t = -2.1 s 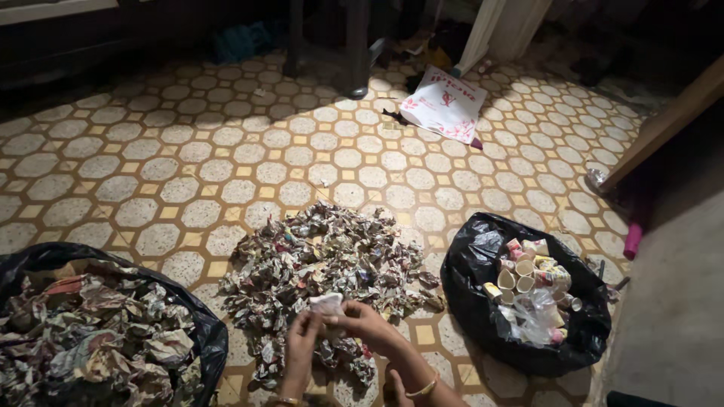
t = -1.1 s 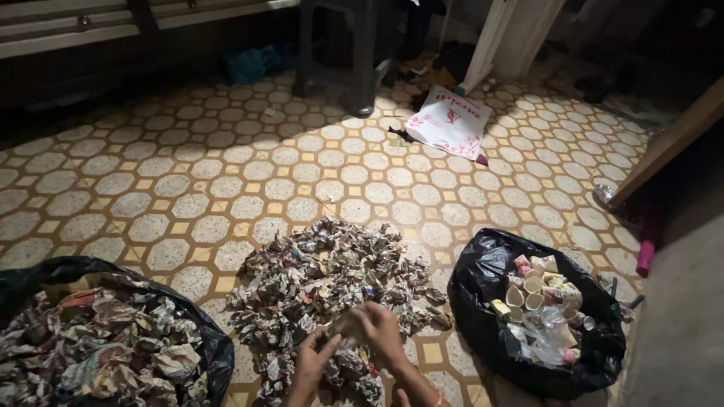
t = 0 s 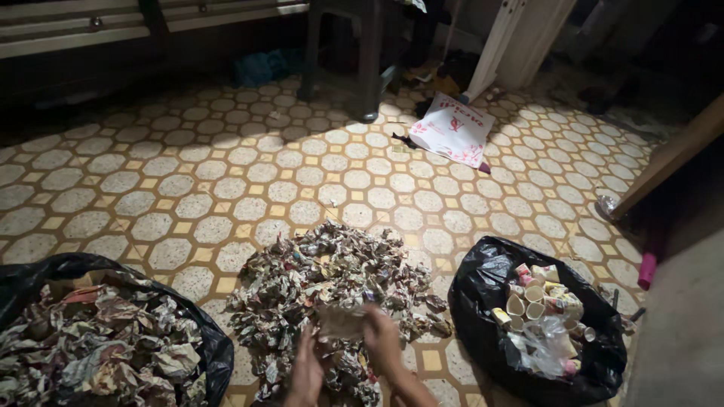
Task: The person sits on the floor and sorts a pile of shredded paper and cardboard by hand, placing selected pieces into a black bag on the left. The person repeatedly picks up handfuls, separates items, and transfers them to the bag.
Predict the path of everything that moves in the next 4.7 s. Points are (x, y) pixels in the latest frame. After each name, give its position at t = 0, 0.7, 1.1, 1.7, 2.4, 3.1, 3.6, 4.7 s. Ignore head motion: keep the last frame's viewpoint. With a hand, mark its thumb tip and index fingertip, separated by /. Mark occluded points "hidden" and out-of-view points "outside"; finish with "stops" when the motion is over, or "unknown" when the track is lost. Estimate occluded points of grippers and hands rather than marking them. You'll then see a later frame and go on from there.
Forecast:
crumpled newspaper piece with red oval print: (342, 322) (325, 342) hidden hidden (92, 367) stops
left hand: (302, 333)/(318, 326) (316, 338)/(315, 334) (400, 336)/(388, 309) (380, 339)/(377, 314) outside/(203, 394) outside/(242, 395) (286, 366)/(283, 356) (271, 315)/(271, 310)
right hand: (360, 325)/(352, 316) (336, 341)/(337, 315) (408, 286)/(379, 276) (416, 302)/(384, 284) (384, 388)/(379, 397) outside outside (320, 235)/(326, 227)

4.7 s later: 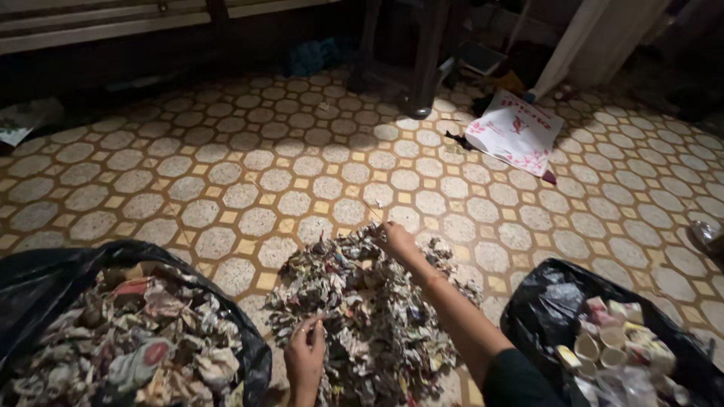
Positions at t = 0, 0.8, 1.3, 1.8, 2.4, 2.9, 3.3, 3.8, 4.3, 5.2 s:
cream newspaper scrap: (381, 232) (378, 260) (360, 334) (355, 354) (370, 346) (371, 345) (371, 346) (348, 355) (368, 364) (386, 362)
left hand: (318, 325)/(318, 319) (333, 319)/(332, 313) (356, 345)/(355, 340) (357, 357)/(353, 340) (349, 353)/(354, 343) (350, 357)/(354, 343) (347, 354)/(350, 341) (340, 352)/(343, 343) (346, 356)/(352, 345) (362, 346)/(359, 341)
right hand: (372, 239)/(379, 231) (373, 268)/(373, 256) (378, 340)/(373, 328) (368, 361)/(367, 350) (390, 346)/(384, 346) (394, 344)/(386, 345) (396, 343)/(387, 345) (398, 342)/(388, 340) (386, 352)/(380, 349) (420, 359)/(413, 357)

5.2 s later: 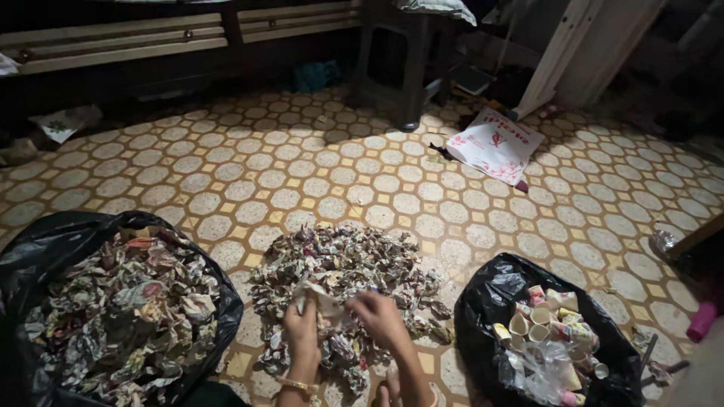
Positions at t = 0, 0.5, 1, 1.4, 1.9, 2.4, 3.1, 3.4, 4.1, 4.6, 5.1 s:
cream newspaper scrap: (324, 305) (353, 307) (344, 292) (315, 308) hidden hidden (162, 321) stops
left hand: (310, 297)/(311, 296) (309, 294)/(316, 296) (335, 298)/(328, 287) (294, 283)/(306, 278) (369, 270)/(350, 242) (387, 332)/(389, 309) (270, 310)/(257, 286) (351, 352)/(347, 325) (238, 353)/(224, 342) (277, 342)/(269, 332) (283, 321)/(271, 320)
right hand: (349, 303)/(346, 304) (378, 279)/(372, 286) (360, 291)/(355, 287) (348, 300)/(337, 280) (387, 297)/(360, 279) (411, 301)/(389, 286) (439, 280)/(432, 273) (448, 277)/(442, 270) (385, 276)/(399, 255) (355, 284)/(384, 254) (357, 288)/(386, 265)

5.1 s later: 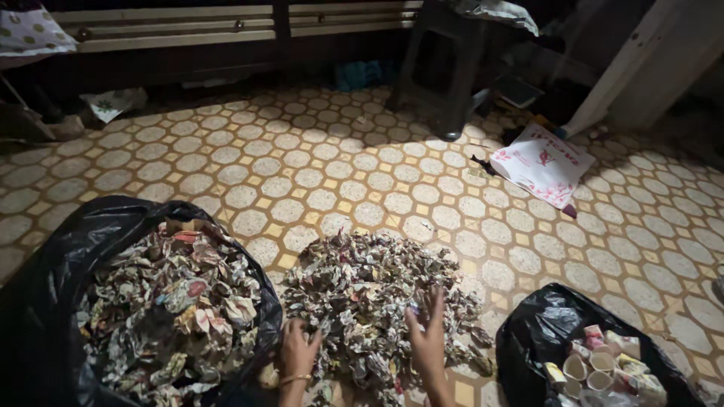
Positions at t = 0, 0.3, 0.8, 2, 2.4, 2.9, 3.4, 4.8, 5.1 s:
newspaper scrap with colored stripes: hidden hidden (340, 322) (413, 333) (437, 327) (444, 331) (423, 359) (212, 310) (212, 310)
yellow and orange printed paper scrap: hidden hidden hidden (491, 368) (491, 368) (491, 368) (491, 368) (483, 349) (429, 315)
left hand: (318, 329)/(306, 326) (324, 327)/(315, 320) (328, 318)/(320, 309) (404, 315)/(403, 302) (428, 315)/(421, 286) (455, 342)/(442, 305) (414, 368)/(424, 354) (398, 356)/(400, 349) (417, 334)/(410, 325)
right hand: (409, 309)/(440, 286) (387, 310)/(410, 273) (397, 315)/(395, 309) (430, 315)/(417, 294) (453, 321)/(433, 294) (471, 335)/(434, 309) (472, 312)/(442, 292) (475, 334)/(485, 337) (438, 316)/(437, 311)

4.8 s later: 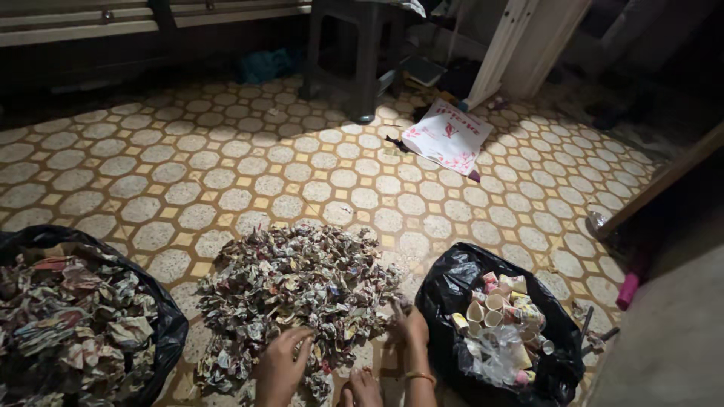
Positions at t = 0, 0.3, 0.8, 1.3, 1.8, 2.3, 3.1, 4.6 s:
yellow and orange printed paper scrap: (399, 317) (333, 295) (292, 294) (302, 299) (298, 310) (305, 308) (314, 309) (309, 324)
left hand: (308, 341)/(311, 333) (322, 315)/(317, 308) (291, 302)/(286, 296) (288, 306)/(289, 302) (293, 306)/(292, 307) (258, 316)/(257, 319) (282, 321)/(285, 312) (289, 310)/(288, 308)
right hand: (390, 304)/(400, 305) (340, 294)/(341, 290) (309, 297)/(306, 295) (319, 287)/(316, 285) (309, 294)/(303, 295) (349, 274)/(339, 282) (352, 273)/(341, 281) (327, 285)/(328, 275)

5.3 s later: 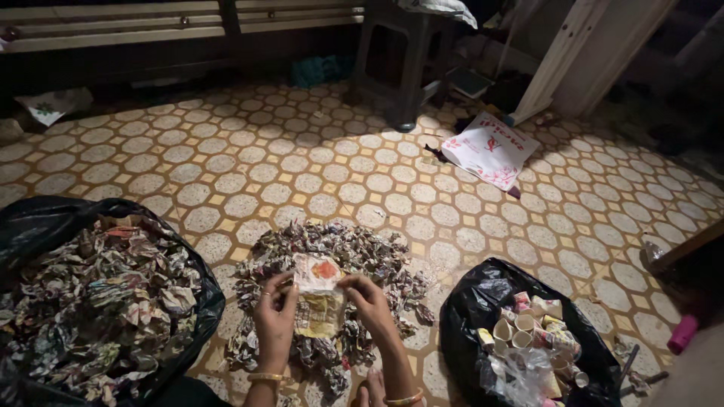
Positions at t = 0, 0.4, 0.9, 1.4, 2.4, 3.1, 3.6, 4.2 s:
yellow and orange printed paper scrap: (318, 294) (321, 288) (328, 303) (342, 313) (338, 300) (330, 294) (297, 300) (358, 299)
left hand: (296, 293)/(293, 280) (305, 297)/(300, 285) (324, 305)/(313, 287) (320, 310)/(316, 304) (323, 308)/(304, 281) (312, 305)/(301, 279) (287, 285)/(298, 281) (356, 311)/(350, 277)
right hand: (346, 289)/(341, 283) (340, 292)/(337, 279) (337, 297)/(334, 290) (353, 293)/(350, 284) (356, 285)/(355, 274) (350, 291)/(350, 290) (295, 319)/(290, 304) (381, 281)/(359, 262)

